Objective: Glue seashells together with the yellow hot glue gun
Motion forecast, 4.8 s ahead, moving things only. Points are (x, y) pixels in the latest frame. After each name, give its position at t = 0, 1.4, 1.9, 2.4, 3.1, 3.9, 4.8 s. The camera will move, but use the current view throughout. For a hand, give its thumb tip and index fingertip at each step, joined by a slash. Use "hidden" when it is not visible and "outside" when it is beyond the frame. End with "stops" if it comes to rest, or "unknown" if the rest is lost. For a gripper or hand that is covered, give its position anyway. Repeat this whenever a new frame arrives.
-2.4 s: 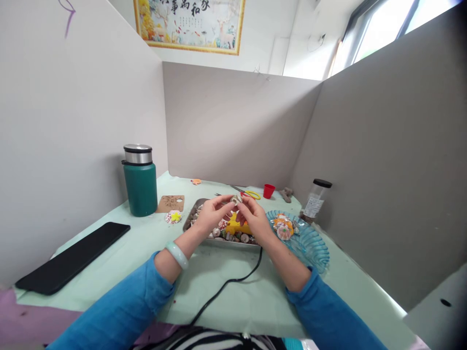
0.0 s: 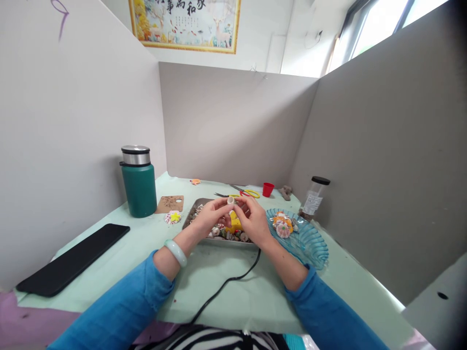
left hand: (234, 205)/(236, 205) (224, 200)/(226, 203) (227, 202)/(228, 198) (229, 204)/(230, 201) (232, 205)/(234, 201) (232, 207)/(233, 204) (229, 204)/(230, 201)

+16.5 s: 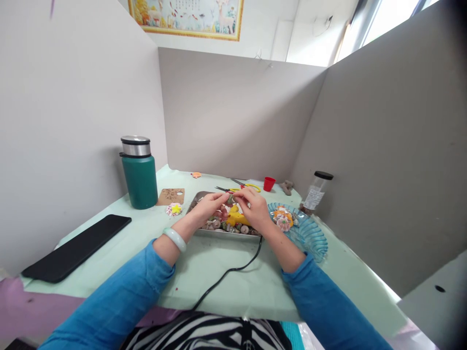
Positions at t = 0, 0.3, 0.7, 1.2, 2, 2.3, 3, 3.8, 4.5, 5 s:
left hand: (232, 195)/(232, 201) (231, 193)/(231, 209) (230, 193)/(228, 201) (236, 206)/(233, 197) (234, 205)/(233, 198) (236, 207)/(233, 198) (231, 194)/(232, 203) (235, 206)/(233, 198) (233, 194)/(229, 209) (235, 201)/(233, 198)

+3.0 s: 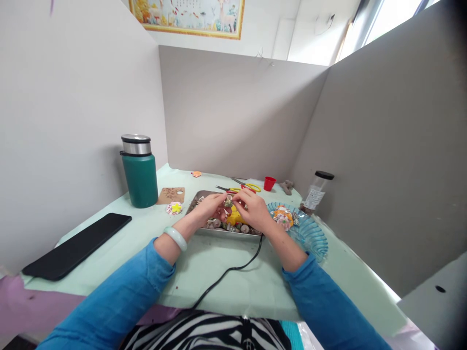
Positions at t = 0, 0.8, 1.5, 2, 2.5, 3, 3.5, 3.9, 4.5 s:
left hand: (231, 193)/(232, 203) (236, 206)/(233, 197) (233, 193)/(229, 208) (235, 200)/(234, 198) (232, 200)/(227, 191) (228, 203)/(231, 189) (228, 199)/(230, 192) (230, 196)/(231, 192) (233, 196)/(229, 197)
right hand: (237, 202)/(233, 204) (236, 202)/(235, 204) (237, 200)/(233, 202) (237, 197)/(238, 199) (238, 195)/(236, 193) (233, 201)/(231, 193) (233, 199)/(233, 189) (233, 201)/(233, 188) (236, 205)/(229, 191)

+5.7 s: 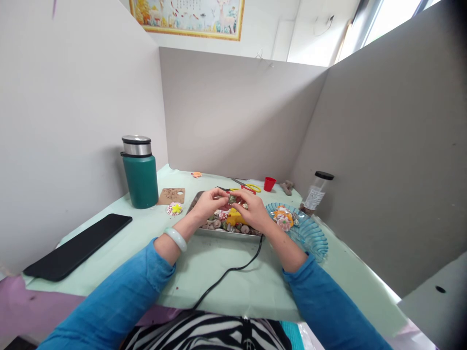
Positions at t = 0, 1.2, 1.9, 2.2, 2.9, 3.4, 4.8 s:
small cluster of grey-green seashells: (231, 199) (226, 196) (222, 191) (227, 193) (230, 195) (230, 198) (222, 198)
yellow hot glue gun: (236, 217) (236, 217) (246, 188) (249, 181) (244, 186) (245, 184) (253, 194)
left hand: (232, 199)/(228, 198) (228, 197)/(225, 195) (222, 191)/(218, 190) (228, 194)/(223, 194) (230, 197)/(227, 192) (233, 200)/(230, 199) (228, 195)/(225, 195)
right hand: (233, 204)/(229, 196) (237, 207)/(237, 202) (248, 192)/(247, 194) (237, 193)/(240, 186) (233, 198)/(234, 190) (234, 198)/(235, 190) (254, 201)/(246, 206)

